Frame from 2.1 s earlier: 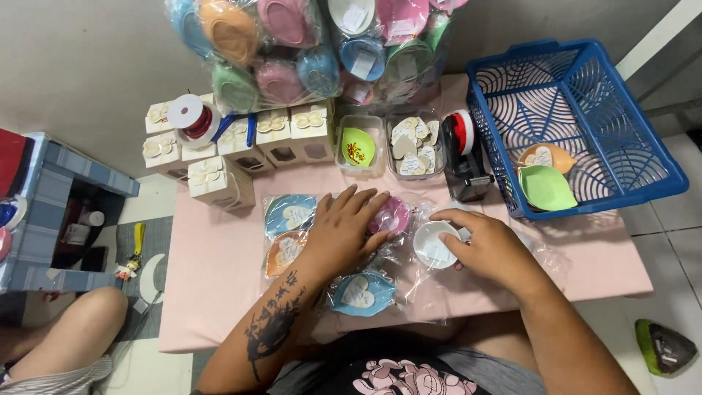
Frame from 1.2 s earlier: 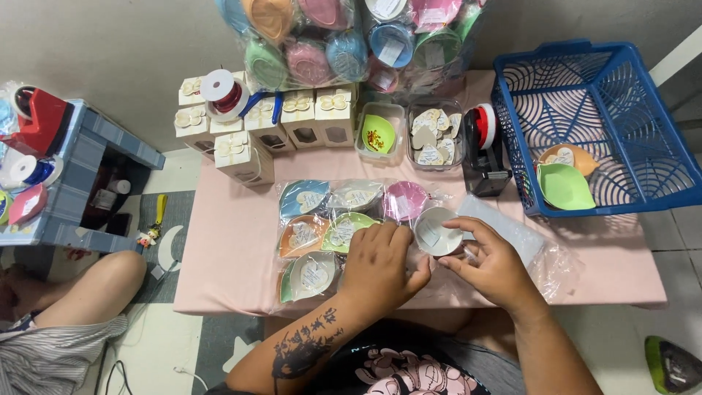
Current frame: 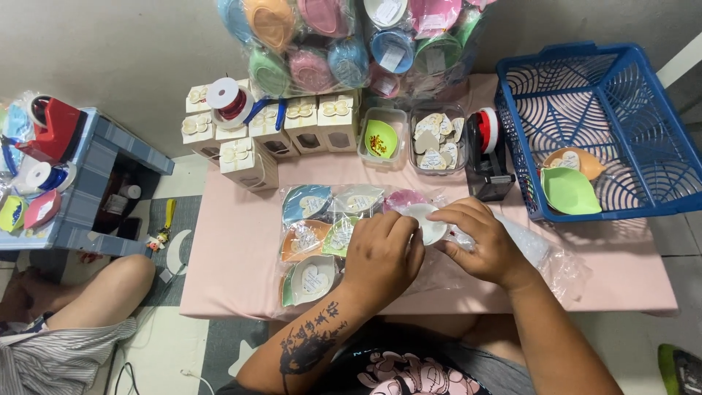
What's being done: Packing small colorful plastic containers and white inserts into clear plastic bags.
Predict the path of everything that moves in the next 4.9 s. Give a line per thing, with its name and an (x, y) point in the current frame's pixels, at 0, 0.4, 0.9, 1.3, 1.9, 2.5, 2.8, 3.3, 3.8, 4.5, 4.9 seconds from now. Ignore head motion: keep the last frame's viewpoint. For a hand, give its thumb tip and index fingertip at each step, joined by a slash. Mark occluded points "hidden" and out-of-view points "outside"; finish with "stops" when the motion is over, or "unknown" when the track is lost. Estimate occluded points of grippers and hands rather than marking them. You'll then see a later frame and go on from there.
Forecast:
small round white bowl: (427, 223) (420, 208) (410, 202) (412, 200) (405, 201) (414, 200) (412, 194) (411, 193) (413, 200) hidden hidden
left hand: (415, 233)/(414, 231) (418, 230)/(417, 230) (426, 233)/(420, 234) (371, 202)/(379, 174) (390, 214)/(379, 178) (422, 222)/(415, 173) (413, 211)/(415, 175) (410, 210)/(416, 173) (411, 217)/(417, 178) (415, 220)/(422, 181) (417, 220)/(425, 182)
right hand: (433, 242)/(427, 217) (428, 233)/(429, 208) (428, 220)/(423, 208) (422, 224)/(421, 210) (419, 223)/(415, 211) (450, 207)/(443, 188) (430, 206)/(428, 188) (425, 233)/(427, 185) (436, 218)/(425, 188) (430, 203)/(424, 184) (428, 204)/(417, 195)

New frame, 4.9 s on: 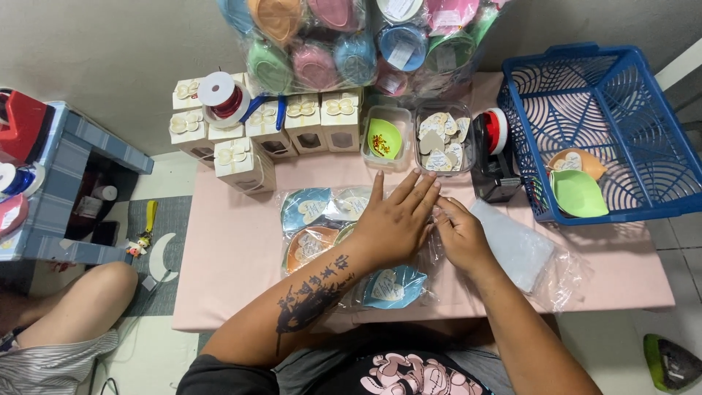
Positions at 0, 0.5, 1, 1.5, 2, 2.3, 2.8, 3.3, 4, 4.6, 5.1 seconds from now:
small round white bowl: hidden (422, 203) hidden hidden hidden hidden hidden (400, 183) stops
large clear bag of colorful leaf dishes: (360, 246) (360, 245) (359, 244) (362, 241) (354, 231) (355, 220) (355, 223) (364, 233) (351, 228) (346, 226) (345, 229)
left hand: (429, 225)/(437, 186) (429, 218)/(417, 174) (427, 213)/(425, 173) (436, 214)/(433, 178) (422, 203)/(424, 168) (420, 192)/(422, 159) (427, 179)/(433, 143) (461, 335)/(488, 336) (271, 237)/(257, 212) (288, 233)/(269, 202) (288, 237)/(269, 206)
right hand: (438, 208)/(426, 198) (443, 204)/(431, 191) (438, 202)/(428, 184) (443, 207)/(432, 189) (435, 209)/(428, 186) (432, 199)/(426, 176) (444, 197)/(438, 176) (512, 240)/(509, 219) (436, 211)/(435, 190) (430, 189)/(425, 171) (410, 198)/(416, 176)

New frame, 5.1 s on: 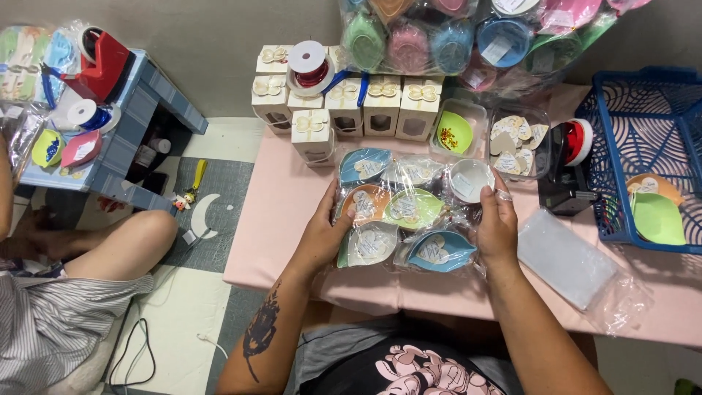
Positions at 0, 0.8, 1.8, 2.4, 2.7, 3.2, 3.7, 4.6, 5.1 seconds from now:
small round white bowl: (471, 180) (405, 184) (385, 177) stops
large clear bag of colorful leaf dishes: (412, 212) (350, 221) (331, 211) stops
orange leaf dish in small clear bag: (654, 188) (654, 188) (654, 188) (654, 188) (654, 188) outside (532, 229) (485, 195) (492, 200)
left hand: (358, 210)/(338, 178) (291, 225)/(274, 192) (323, 265)/(336, 244) (514, 217)/(530, 207) (508, 220)/(523, 212) (511, 222)/(525, 211) (538, 220)/(534, 185) (494, 207)/(492, 173) (487, 210)/(490, 183)
right hand: (484, 192)/(489, 172) (415, 190)/(422, 175) (467, 211)/(461, 186) outside outside outside (562, 196)/(551, 184) (508, 192)/(527, 150) (513, 188)/(500, 183)

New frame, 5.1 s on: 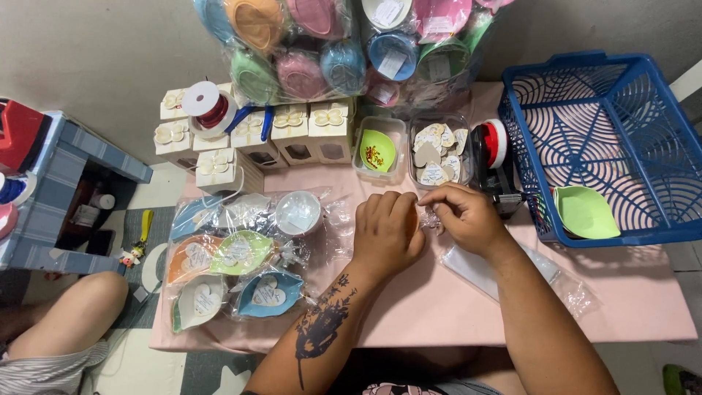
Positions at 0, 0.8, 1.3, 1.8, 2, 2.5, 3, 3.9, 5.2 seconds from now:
orange leaf dish in small clear bag: (417, 219) hidden hidden hidden (412, 262) (400, 274) hidden hidden hidden
left hand: (415, 229)/(412, 201) (414, 225)/(412, 202) (427, 233)/(418, 216) (425, 236)/(426, 220) (432, 232)/(444, 215) (426, 254)/(436, 248) (420, 231)/(420, 223) (419, 228)/(416, 221) (423, 215)/(430, 212)
right hand: (437, 203)/(422, 200) (426, 205)/(423, 201) (432, 207)/(422, 206) (435, 211)/(429, 200) (432, 235)/(423, 206) (427, 243)/(420, 241) (426, 217)/(423, 215) (421, 218)/(424, 203) (430, 212)/(426, 213)

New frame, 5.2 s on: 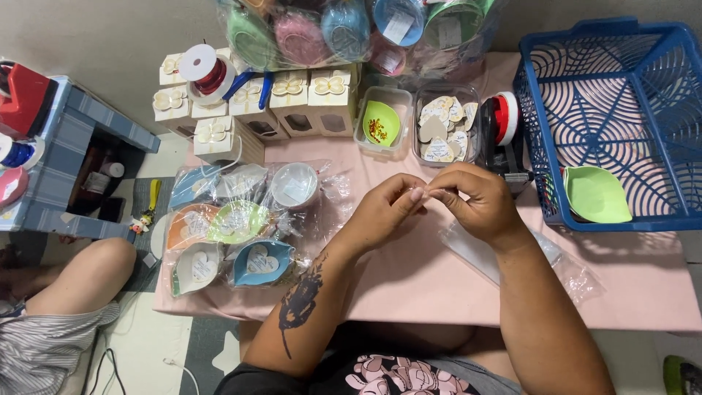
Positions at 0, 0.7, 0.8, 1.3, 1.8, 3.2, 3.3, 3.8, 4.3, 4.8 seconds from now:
orange leaf dish in small clear bag: hidden (411, 197) (414, 195) (414, 188) (410, 228) (398, 227) (397, 225) (394, 219) stops
green leaf dish of twist ties: (381, 124) (381, 124) (381, 124) (381, 124) (381, 124) (381, 124) (381, 124) (377, 114) (425, 187) (418, 189)
left hand: (421, 191)/(430, 188) (425, 201)/(416, 177) (421, 195)/(419, 175) (419, 202)/(420, 198) (430, 204)/(423, 194) (398, 197)/(395, 202) (395, 194)/(392, 199) (385, 187)/(385, 191) (385, 188)/(384, 194) (395, 189)/(393, 196)
right hand: (427, 187)/(424, 189) (427, 184)/(421, 181) (425, 185)/(420, 183) (434, 180)/(429, 176) (426, 193)/(423, 192) (415, 147)/(403, 147) (403, 130)/(393, 132) (397, 111)/(394, 114) (445, 180)/(443, 180) (435, 183)/(431, 190)

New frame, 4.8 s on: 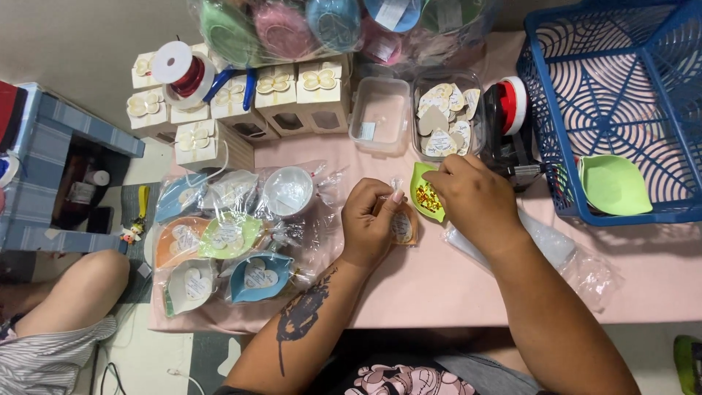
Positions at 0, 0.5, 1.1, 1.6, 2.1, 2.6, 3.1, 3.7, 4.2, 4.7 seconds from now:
orange leaf dish in small clear bag: (403, 224) (403, 224) (403, 225) (403, 225) (407, 227) (412, 239) (413, 245) (412, 238) (407, 247) (409, 245)
left hand: (398, 191)/(395, 199) (400, 193)/(397, 199) (399, 191)/(397, 197) (399, 192)/(398, 198) (396, 190)/(403, 195) (408, 203)/(415, 209) (408, 203)/(414, 218) (414, 203)/(417, 199) (417, 208)/(420, 206) (419, 208)/(421, 204)
right hand: (440, 181)/(435, 188) (423, 185)/(423, 191) (422, 196)/(421, 190) (429, 187)/(428, 185) (418, 194)/(414, 194) (420, 211)/(415, 168) (420, 219)/(416, 205) (420, 203)/(415, 183) (428, 210)/(417, 198) (425, 203)/(421, 200)

